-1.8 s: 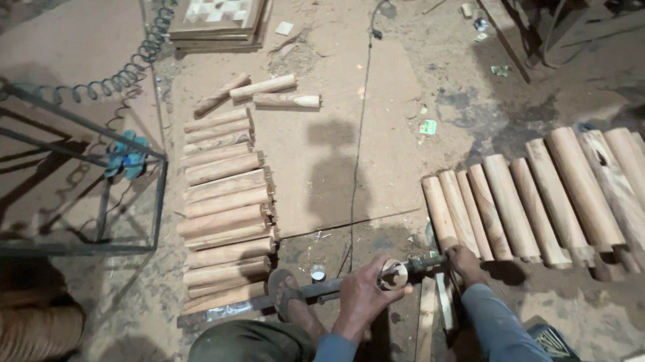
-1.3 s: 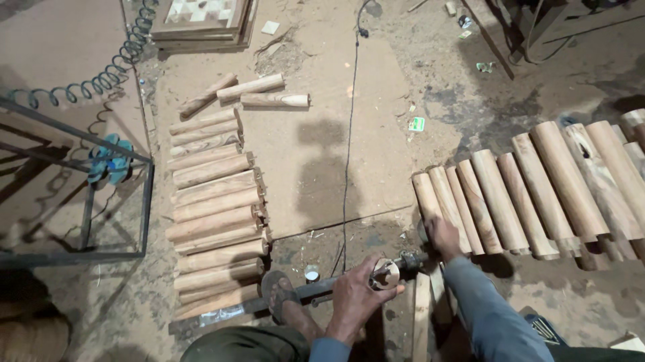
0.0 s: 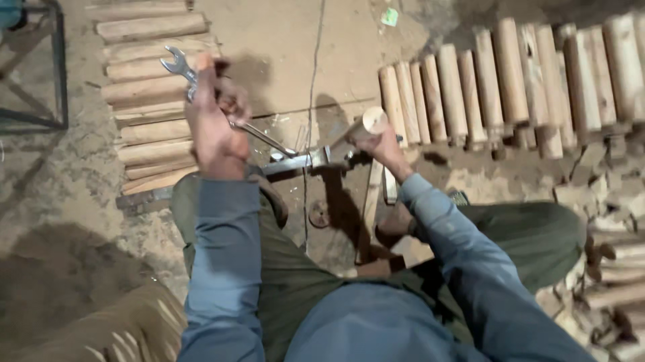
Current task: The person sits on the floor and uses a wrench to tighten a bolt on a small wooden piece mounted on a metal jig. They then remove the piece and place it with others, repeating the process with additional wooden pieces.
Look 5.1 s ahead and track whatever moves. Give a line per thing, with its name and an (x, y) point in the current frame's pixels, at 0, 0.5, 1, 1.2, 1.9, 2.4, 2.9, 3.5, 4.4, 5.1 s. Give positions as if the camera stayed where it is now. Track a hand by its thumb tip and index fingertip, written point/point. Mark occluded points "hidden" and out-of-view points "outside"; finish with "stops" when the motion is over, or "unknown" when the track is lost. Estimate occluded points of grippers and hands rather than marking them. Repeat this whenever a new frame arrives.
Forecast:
wooden cylinder with a drilled end: (360, 132) (355, 142) (348, 146) (353, 142) (350, 139) (334, 137) (329, 138) (336, 139) (329, 144) (328, 139)
pair of steel wrenches: (197, 85) (238, 93) (272, 100) (300, 90) (347, 111) (330, 109) (326, 110) (332, 112) (327, 116) (313, 123)
metal clamp screw handle: hidden hidden (384, 146) (384, 146) (398, 140) (383, 134) hidden hidden (401, 142) hidden
left hand: (206, 62)/(224, 72) (247, 72)/(265, 77) (294, 81)/(304, 88) (323, 86)/(317, 92) (354, 109)/(342, 109) (337, 105)/(325, 108) (330, 109)/(324, 111) (338, 110)/(331, 114) (334, 110)/(326, 113) (321, 123)/(319, 124)
right hand: (359, 142)/(363, 120) (351, 160)/(353, 134) (342, 161)/(343, 138) (341, 157)/(344, 135) (380, 145)/(395, 135) (372, 142)/(384, 137) (362, 90)/(372, 95) (373, 124)/(387, 118) (403, 146)/(403, 150) (371, 77)/(373, 76)

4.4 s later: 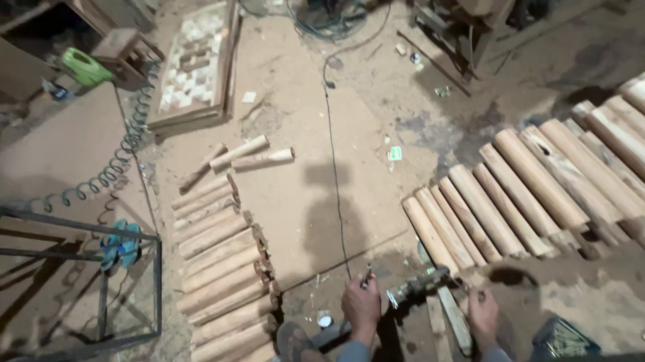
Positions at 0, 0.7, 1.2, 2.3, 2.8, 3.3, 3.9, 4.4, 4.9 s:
pair of steel wrenches: (366, 279) (355, 288) (365, 285) outside outside outside outside outside (407, 357)
metal bolt with nuts: hidden hidden hidden hidden hidden hidden outside (432, 347) (428, 340)
metal clamp screw handle: (459, 283) hidden hidden (433, 235) stops
left hand: (371, 271)/(365, 274) (363, 286)/(363, 286) (368, 283)/(366, 280) outside outside/(383, 361) (372, 354)/(379, 341) (393, 347)/(390, 331) (407, 347)/(414, 329) (414, 342)/(425, 326)
right hand: (469, 276)/(473, 278) (406, 212)/(407, 210) (411, 213)/(411, 203) (550, 326)/(551, 316) (550, 327)/(548, 330) (557, 340)/(552, 327) outside (436, 356)/(442, 352) (438, 353)/(441, 349)

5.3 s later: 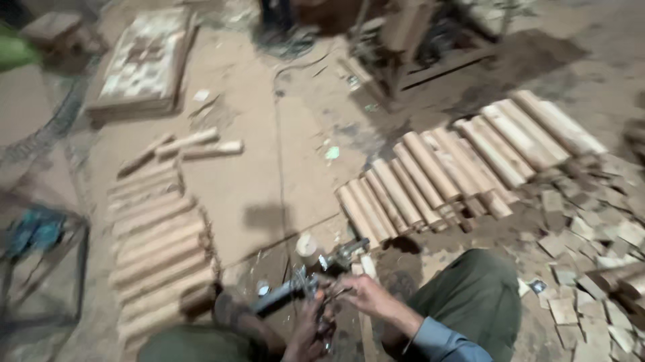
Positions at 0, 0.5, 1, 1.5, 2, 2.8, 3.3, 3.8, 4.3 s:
metal bolt with nuts: (336, 293) (334, 294) (332, 301) (328, 302) (330, 300) (335, 292) (324, 296) (320, 297) (319, 291)
left hand: (322, 290)/(331, 285) (321, 291)/(328, 281) (324, 297)/(331, 293) (321, 294)/(327, 294) (317, 295)/(325, 288) (317, 290)/(327, 283) (311, 287)/(322, 273) (311, 287)/(323, 280) (306, 284)/(315, 289)

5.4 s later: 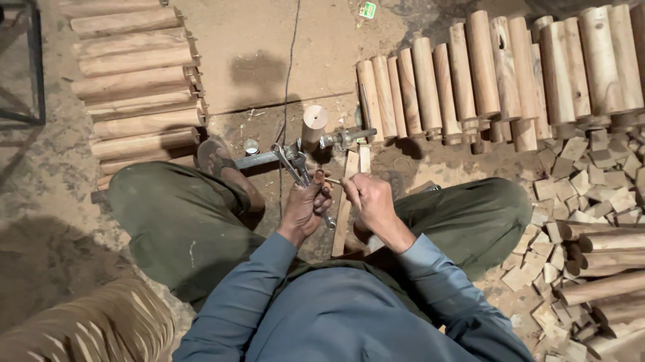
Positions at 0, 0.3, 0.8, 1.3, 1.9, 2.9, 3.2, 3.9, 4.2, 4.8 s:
metal bolt with nuts: (335, 181) (337, 180) (326, 182) (316, 183) (344, 168) (336, 183) stops
left hand: (319, 172)/(324, 174) (321, 172)/(324, 175) (306, 170)/(319, 176) (310, 174)/(315, 175) (324, 178)/(323, 170) (327, 170)/(320, 164) (328, 171)/(322, 167) (332, 171)/(324, 169) (326, 173)/(323, 169) (325, 174)/(318, 166)
right hand: (342, 180)/(352, 186) (340, 183)/(342, 181) (308, 225)/(308, 218) (317, 202)/(317, 200) (351, 175)/(349, 173) (344, 193)/(341, 183) (341, 191)/(338, 183) (350, 177)/(348, 193) (345, 176)/(346, 182) (346, 189)/(341, 177)

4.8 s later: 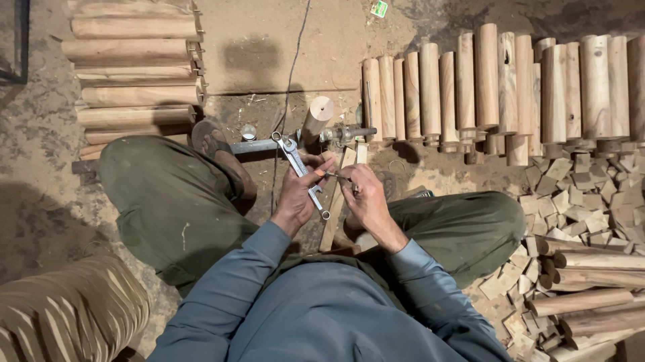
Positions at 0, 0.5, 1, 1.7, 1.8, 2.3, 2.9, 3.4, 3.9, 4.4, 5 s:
pair of steel wrenches: (301, 173) (301, 173) (299, 172) (306, 176) (309, 175) (307, 172) (305, 173) (304, 177) (313, 183) (316, 188) (272, 189)
metal bolt with nuts: (335, 175) (332, 176) (332, 177) (338, 174) (338, 174) (342, 170) (338, 177) (336, 177) (343, 183) (338, 187) (313, 168)
left hand: (323, 169)/(317, 160) (322, 169)/(316, 159) (324, 170)/(318, 159) (321, 171)/(321, 156) (323, 170)/(324, 151) (321, 170)/(321, 148) (321, 169)/(321, 152) (325, 167)/(322, 164) (332, 180)/(326, 181) (336, 187)/(332, 187) (280, 170)/(281, 178)
right hand: (344, 186)/(341, 174) (341, 188)/(337, 180) (337, 180)/(341, 186) (344, 174)/(338, 186) (346, 173)/(339, 183) (351, 173)/(344, 184) (345, 178)/(339, 187) (346, 177)/(343, 179) (338, 186)/(341, 177) (338, 192)/(346, 187) (312, 175)/(305, 167)

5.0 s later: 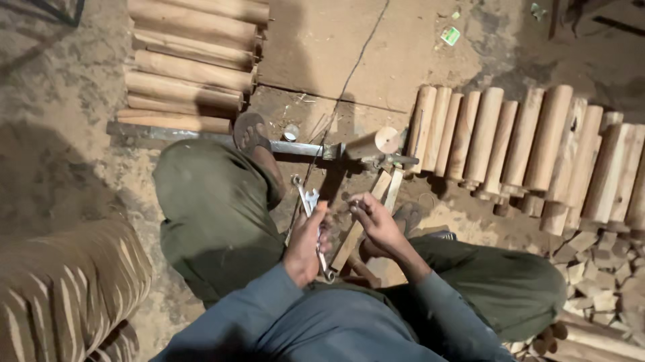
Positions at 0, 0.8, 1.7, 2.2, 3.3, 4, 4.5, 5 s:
pair of steel wrenches: (312, 225) (346, 220) (349, 226) (347, 223) (348, 225) (347, 226) (341, 223) (334, 213)
metal bolt with nuts: (354, 204) (301, 131) (311, 132) (316, 132) hidden (323, 137) (310, 138) (315, 139)
left hand: (325, 207)/(324, 214) (364, 227)/(358, 222) (366, 232)/(362, 230) (364, 228)/(360, 224) (366, 233)/(362, 228) (364, 236)/(360, 230) (358, 231)/(355, 225) (349, 214)/(353, 218)
right hand: (351, 211)/(345, 200) (306, 137)/(304, 130) (311, 136)/(307, 133) (319, 135)/(317, 130) (319, 135)/(313, 132) (329, 137)/(330, 136) (318, 143)/(315, 137) (324, 140)/(322, 139)

